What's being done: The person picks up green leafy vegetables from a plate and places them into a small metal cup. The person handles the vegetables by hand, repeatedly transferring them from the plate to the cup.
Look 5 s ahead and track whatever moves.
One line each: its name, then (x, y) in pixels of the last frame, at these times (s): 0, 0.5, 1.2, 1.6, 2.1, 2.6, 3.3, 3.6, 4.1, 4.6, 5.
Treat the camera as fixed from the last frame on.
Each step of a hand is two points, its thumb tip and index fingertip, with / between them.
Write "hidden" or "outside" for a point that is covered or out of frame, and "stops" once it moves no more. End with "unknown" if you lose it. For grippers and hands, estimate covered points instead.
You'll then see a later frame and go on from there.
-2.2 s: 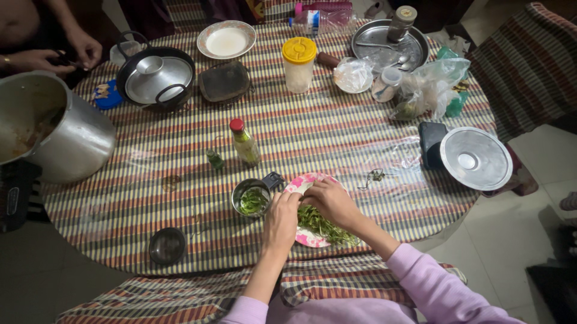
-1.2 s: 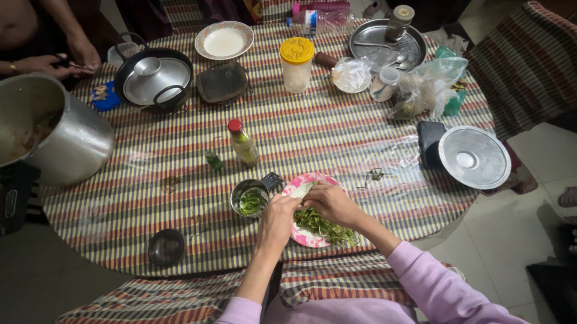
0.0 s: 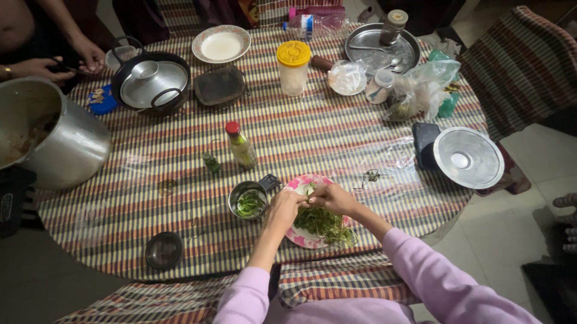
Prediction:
left hand: (305, 201)/(307, 200) (309, 201)/(312, 197) (245, 192)/(245, 184) (238, 199)/(238, 194) (284, 214)/(282, 211) (284, 215)/(282, 211) (284, 214)/(281, 211) (284, 214)/(280, 212) (286, 208)/(285, 199) (299, 197)/(303, 192) (286, 204)/(289, 195)
right hand: (312, 202)/(310, 201) (315, 199)/(313, 201) (268, 196)/(264, 189) (267, 179)/(267, 183) (318, 183)/(316, 179) (319, 195)/(320, 190) (323, 191)/(322, 190) (321, 199)/(319, 191) (319, 184)/(312, 173) (306, 197)/(302, 193) (296, 183)/(292, 184)

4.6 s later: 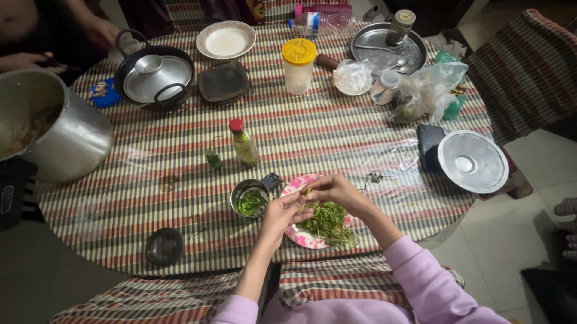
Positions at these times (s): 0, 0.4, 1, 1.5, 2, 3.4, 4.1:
left hand: (303, 197)/(306, 192) (289, 203)/(292, 194) (293, 202)/(297, 196) (291, 200)/(293, 192) stops
right hand: (310, 196)/(305, 193) (299, 182)/(295, 183) (306, 202)/(297, 192) (304, 186)/(301, 178) (301, 198)/(301, 194) (299, 198)/(298, 191) (307, 203)/(299, 199)

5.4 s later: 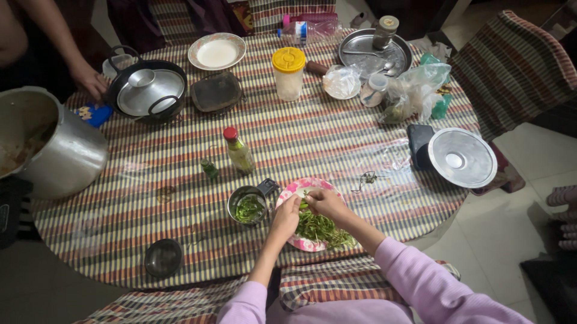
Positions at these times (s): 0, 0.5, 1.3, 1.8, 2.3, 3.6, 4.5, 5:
left hand: (299, 197)/(300, 200) (304, 205)/(314, 215) (299, 198)/(300, 196) (257, 199)/(256, 194) (276, 212)/(263, 201) (279, 210)/(279, 205) (271, 223)/(229, 188) (250, 200)/(222, 187)
right hand: (306, 198)/(309, 209) (310, 203)/(312, 212) (306, 190)/(304, 195) (308, 197)/(310, 197) (301, 200)/(304, 198) (303, 197)/(298, 200) (252, 200)/(250, 193) (295, 197)/(291, 189)

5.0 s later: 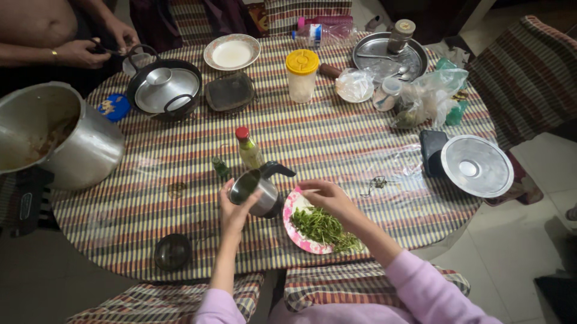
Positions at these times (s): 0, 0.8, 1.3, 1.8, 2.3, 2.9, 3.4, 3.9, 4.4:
small steel cup with black handle: (255, 193) (272, 205) (259, 191) (253, 193) (255, 197) (250, 197) stops
left hand: (260, 196)/(233, 182) (263, 205)/(261, 181) (268, 204)/(242, 174) (266, 209)/(234, 179) (271, 201)/(251, 176) (286, 210)/(288, 205) stops
right hand: (305, 195)/(301, 187) (303, 189)/(293, 186) (292, 182)/(289, 167) (282, 189)/(275, 172) (317, 182)/(312, 175) (308, 227)/(298, 209) (320, 198)/(317, 185) (303, 216)/(293, 211) (298, 225)/(296, 215)

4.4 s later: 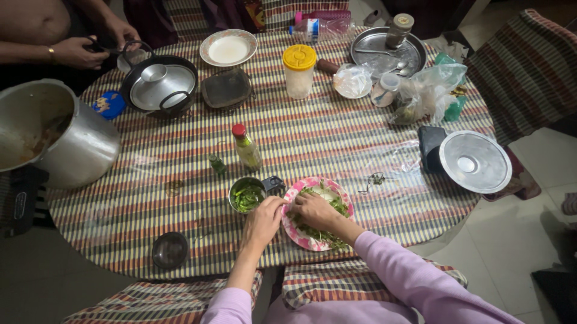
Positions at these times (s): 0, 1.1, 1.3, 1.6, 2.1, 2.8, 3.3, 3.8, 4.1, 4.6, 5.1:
small steel cup with black handle: (247, 195) (252, 196) (259, 196) (262, 197) (265, 197) (272, 197) stops
pink and white floral plate: (318, 213) (318, 213) (318, 213) (318, 213) (318, 213) (318, 213) (318, 213) (318, 213) (323, 217) (329, 186) (330, 188)
pile of green leafy vegetables: (322, 221) (322, 221) (322, 221) (322, 221) (322, 221) (322, 221) (322, 221) (322, 221) (322, 221) (322, 221) (322, 196)
left hand: (282, 206)/(285, 201) (267, 211)/(231, 184) (269, 214)/(238, 183) (271, 214)/(244, 183) (273, 215)/(248, 185) (277, 217)/(253, 186) stops
right hand: (297, 222)/(295, 212) (271, 187)/(266, 185) (294, 186)/(291, 189) (299, 206)/(295, 207) (296, 224)/(292, 215) (301, 211)/(295, 206) (279, 190)/(274, 183) (351, 188)/(355, 188) (351, 197)/(349, 200) (358, 190)/(361, 192) (329, 223)/(323, 183)

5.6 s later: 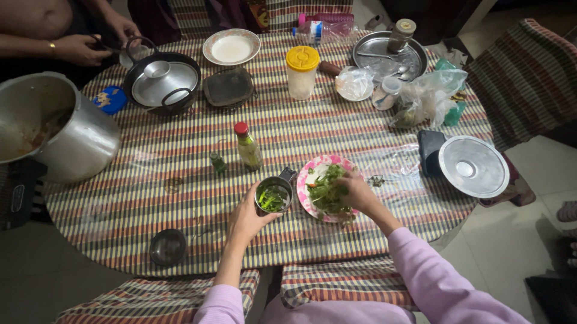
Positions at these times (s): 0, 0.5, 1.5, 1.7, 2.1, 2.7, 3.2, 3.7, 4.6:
small red chili: (312, 185) (312, 185) hidden hidden (292, 186) hidden hidden hidden hidden
right hand: (339, 197)/(333, 183) (338, 196)/(336, 173) (313, 177)/(313, 174) (325, 165)/(322, 162) (296, 186)/(295, 183) (335, 161)/(333, 159) (321, 188)/(316, 179) (319, 185)/(317, 177) (286, 208)/(279, 194)

